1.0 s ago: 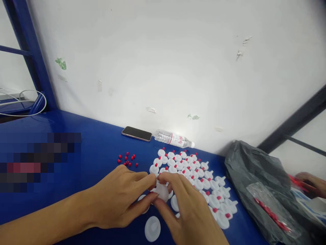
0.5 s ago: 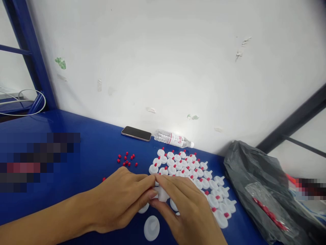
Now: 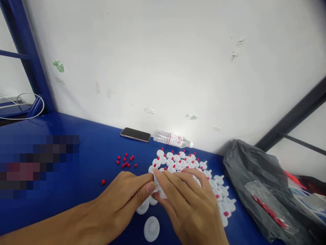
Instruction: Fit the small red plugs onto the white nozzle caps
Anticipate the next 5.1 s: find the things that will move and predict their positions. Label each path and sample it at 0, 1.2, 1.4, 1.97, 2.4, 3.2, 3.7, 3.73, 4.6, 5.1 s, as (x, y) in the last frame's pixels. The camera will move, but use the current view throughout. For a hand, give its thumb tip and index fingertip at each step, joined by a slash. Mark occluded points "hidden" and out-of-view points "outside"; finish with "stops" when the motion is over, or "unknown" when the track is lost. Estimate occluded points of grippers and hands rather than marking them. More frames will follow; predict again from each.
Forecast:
white nozzle cap: (159, 189) (167, 194) (167, 192) (167, 192) (167, 192) hidden hidden hidden hidden hidden
white nozzle cap: hidden hidden hidden (170, 181) (169, 181) (167, 184) (165, 187) (165, 187) (185, 176) (172, 182)
left hand: (154, 185)/(150, 205) (121, 153)/(125, 156) (122, 154)/(124, 158) (120, 148)/(122, 138) (141, 169)/(152, 167) (149, 174)/(153, 175) (151, 185)/(157, 182) (151, 185)/(157, 182) (137, 158)/(139, 159) (140, 168)/(147, 163)
right hand: (161, 185)/(155, 171) (170, 194)/(167, 196) (169, 202)/(164, 205) (170, 187)/(171, 190) (174, 182)/(173, 188) (164, 189)/(165, 171) (160, 191)/(160, 176) (160, 192)/(160, 176) (185, 177)/(182, 169) (173, 185)/(167, 183)

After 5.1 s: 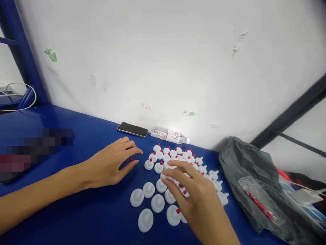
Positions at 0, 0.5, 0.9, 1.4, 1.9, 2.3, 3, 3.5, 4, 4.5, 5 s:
white nozzle cap: hidden (150, 186) (127, 171) (125, 169) stops
white nozzle cap: hidden hidden (161, 185) (158, 180) (146, 180) (147, 175) (152, 186) (155, 182) (187, 168) (174, 174) (160, 180)
left hand: (135, 162)/(143, 157) (141, 176)/(143, 182) (131, 159)/(121, 167) (130, 159)/(125, 164) (147, 189)/(150, 180) (155, 182)/(147, 176) (154, 185)/(144, 191) (151, 166)/(132, 204) (121, 152)/(109, 157) (117, 156)/(113, 161) (126, 151)/(119, 157)
right hand: (168, 179)/(162, 176) (149, 189)/(151, 178) (172, 176)/(169, 175) (168, 178)/(162, 181) (150, 189)/(147, 176) (153, 185)/(151, 165) (154, 187)/(144, 175) (159, 185)/(153, 172) (188, 173)/(182, 162) (173, 177)/(172, 174) (168, 180)/(162, 181)

